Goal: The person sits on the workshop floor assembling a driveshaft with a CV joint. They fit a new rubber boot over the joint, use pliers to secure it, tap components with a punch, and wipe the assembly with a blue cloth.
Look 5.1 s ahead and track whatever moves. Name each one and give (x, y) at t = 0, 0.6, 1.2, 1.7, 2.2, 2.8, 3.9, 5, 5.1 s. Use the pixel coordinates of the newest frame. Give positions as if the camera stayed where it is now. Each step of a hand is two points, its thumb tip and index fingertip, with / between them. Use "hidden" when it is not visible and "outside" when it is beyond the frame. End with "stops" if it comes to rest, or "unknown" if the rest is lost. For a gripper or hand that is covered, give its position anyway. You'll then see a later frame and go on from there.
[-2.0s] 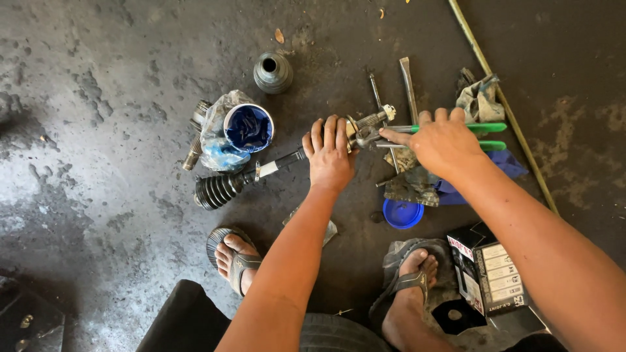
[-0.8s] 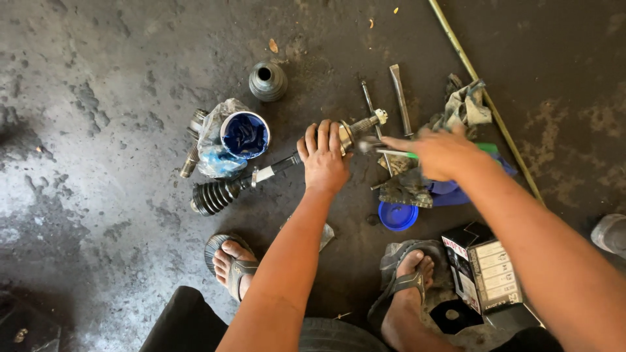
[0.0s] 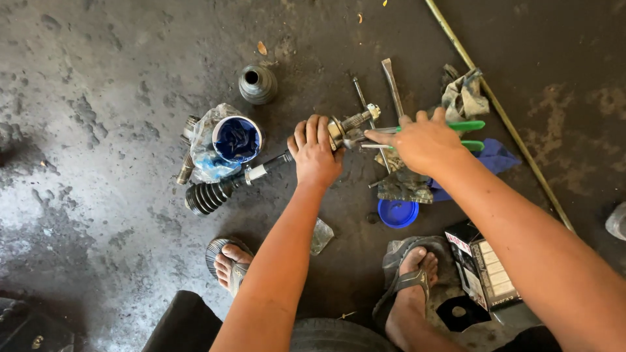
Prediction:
large green-handled slip-joint pliers: (411, 137) (408, 135) (405, 139) (430, 154) (424, 176) stops
right hand: (402, 147)/(373, 135) (384, 140)/(373, 132) (388, 145)/(366, 132) (436, 171)/(423, 133) (429, 151)/(432, 120) (407, 164)/(400, 115) (336, 80)/(332, 38) (335, 76)/(342, 57) (348, 75)/(355, 68)

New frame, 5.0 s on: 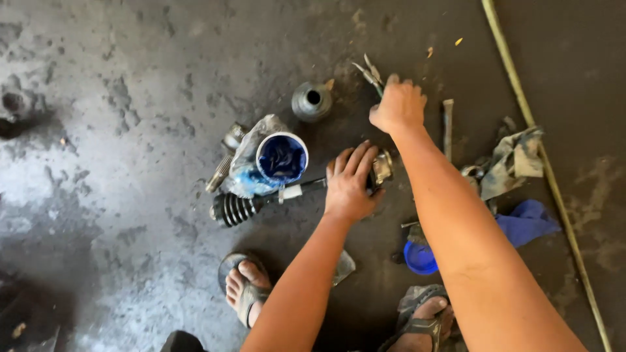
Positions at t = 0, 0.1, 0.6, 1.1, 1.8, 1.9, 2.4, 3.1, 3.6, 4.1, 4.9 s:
driveshaft with CV joint and black rubber boots: (319, 184) (318, 187) (318, 188) (320, 190) (320, 193) stops
small snap-ring pliers with dark green handles: (380, 88) (393, 89) (435, 199) (434, 198) (422, 186) (420, 184) (421, 175) (414, 176) (415, 184) (438, 194) (413, 193)
left hand: (382, 194)/(377, 151) (380, 196)/(379, 155) (383, 197)/(383, 160) (380, 198)/(378, 164) (379, 198)/(376, 168) (380, 198)/(377, 169) (381, 199)/(378, 170) stops
right hand: (383, 106)/(395, 87) (399, 110)/(408, 103) (448, 215)/(439, 196) (448, 211)/(435, 195) (436, 194)/(420, 177) (434, 191)/(417, 173) (453, 175)/(415, 169) (443, 176)/(411, 168) (439, 192)/(416, 180) (460, 201)/(431, 177) (430, 206)/(436, 196)

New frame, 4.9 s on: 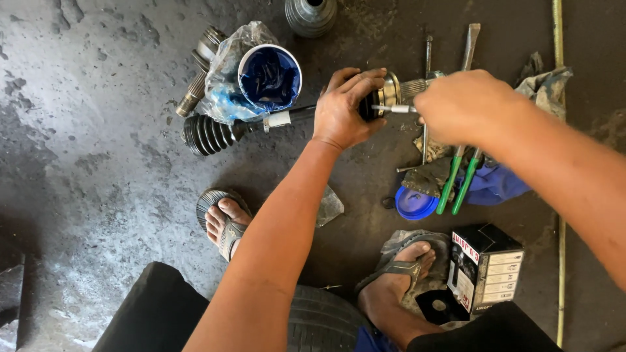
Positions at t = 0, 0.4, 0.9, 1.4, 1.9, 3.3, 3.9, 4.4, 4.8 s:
small snap-ring pliers with dark green handles: (417, 109) (419, 112) (417, 91) (407, 99) (428, 110) (404, 110) (409, 103) (405, 100) (402, 109)
left hand: (377, 122)/(381, 84) (379, 120)/(384, 83) (382, 117)/(384, 84) (390, 110)/(384, 80) (387, 116)/(386, 80) (389, 104)/(384, 76) (380, 122)/(382, 82) stops
right hand: (435, 123)/(441, 114) (423, 126)/(439, 135) (425, 103)/(440, 95) (436, 101)/(444, 102) (440, 124)/(445, 117) (416, 117)/(412, 103) (444, 115)/(432, 109) (442, 115)/(431, 108) (417, 115)/(421, 109)

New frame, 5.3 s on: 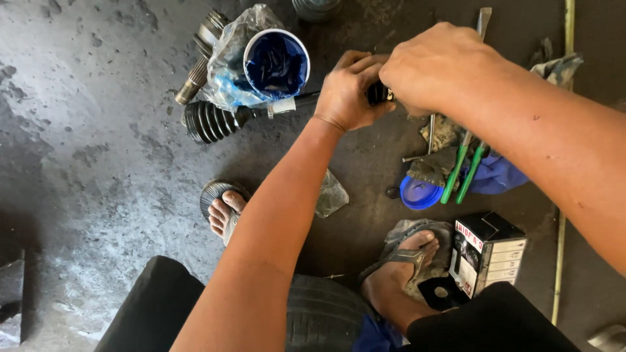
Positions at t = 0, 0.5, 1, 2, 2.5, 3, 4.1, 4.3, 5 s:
driveshaft with CV joint and black rubber boots: (314, 98) (311, 101) (312, 102) (313, 86) (318, 96) (313, 86) stops
small snap-ring pliers with dark green handles: (406, 105) (401, 117) (425, 105) (420, 84) (450, 107) (426, 98) (428, 96) (421, 98) (410, 99)
left hand: (386, 105)/(391, 69) (384, 105)/(390, 68) (384, 106)/(393, 69) (390, 97)/(395, 36) (388, 99)/(396, 61) (391, 94)/(398, 45) (390, 91)/(393, 45) stops
right hand: (424, 104)/(425, 94) (410, 131)/(413, 92) (450, 113)/(403, 91) (427, 106)/(426, 99) (457, 127)/(466, 129) (436, 138)/(441, 117) (422, 102)/(433, 111) (418, 103)/(424, 106) (418, 114)/(423, 113)

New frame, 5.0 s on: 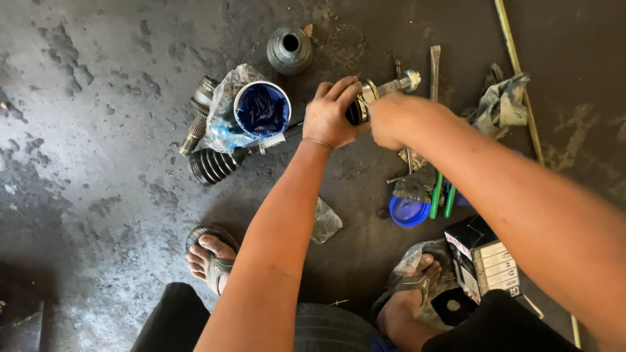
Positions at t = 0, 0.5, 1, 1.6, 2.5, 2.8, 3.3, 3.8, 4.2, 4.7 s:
driveshaft with CV joint and black rubber boots: (298, 129) (295, 130) (296, 128) (296, 124) (295, 124) (297, 120) (297, 120) (295, 117) (288, 120) (290, 123)
small snap-ring pliers with dark green handles: (382, 127) (377, 130) (388, 127) (369, 170) stops
left hand: (365, 123)/(362, 88) (367, 121)/(355, 84) (365, 120)/(356, 83) (361, 122)/(358, 83) (354, 112)/(351, 80) (354, 106)/(351, 80) (350, 107)/(350, 84) (351, 107)/(348, 81) (348, 115)/(342, 70) (347, 116)/(346, 75)
right hand: (391, 139)/(397, 138) (372, 135)/(385, 134) (383, 137)/(390, 149) (369, 123)/(377, 122) (355, 109)/(354, 121) (354, 107)/(355, 119) (356, 107)/(355, 115) (356, 107)/(356, 115) (354, 105)/(355, 112) (352, 103)/(354, 117)

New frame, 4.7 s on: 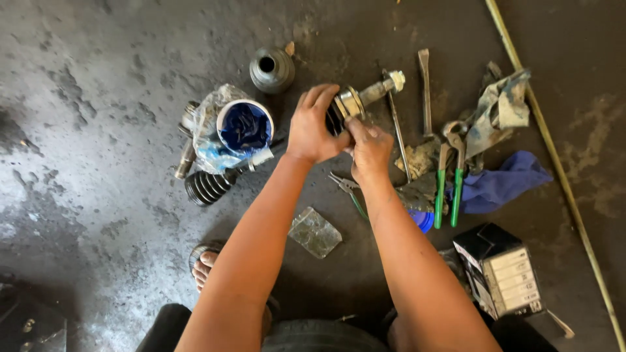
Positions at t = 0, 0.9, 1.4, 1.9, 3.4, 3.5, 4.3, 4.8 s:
flat steel chisel punch: (426, 93) (426, 93) (426, 93) (426, 93) (371, 124) (369, 127) (373, 122) (375, 122)
left hand: (343, 131)/(338, 90) (348, 113)/(347, 94) (349, 116)/(352, 99) (345, 113)/(351, 100) (345, 111)/(340, 88) (346, 111)/(342, 87) (348, 108)/(343, 84) (344, 112)/(339, 88)
right hand: (349, 117)/(353, 131) (370, 184)/(372, 172) (434, 195)/(467, 169) (430, 191)/(463, 180) (363, 140)/(362, 144) (356, 142)/(357, 150) (362, 139)/(355, 148) (371, 144)/(365, 152)

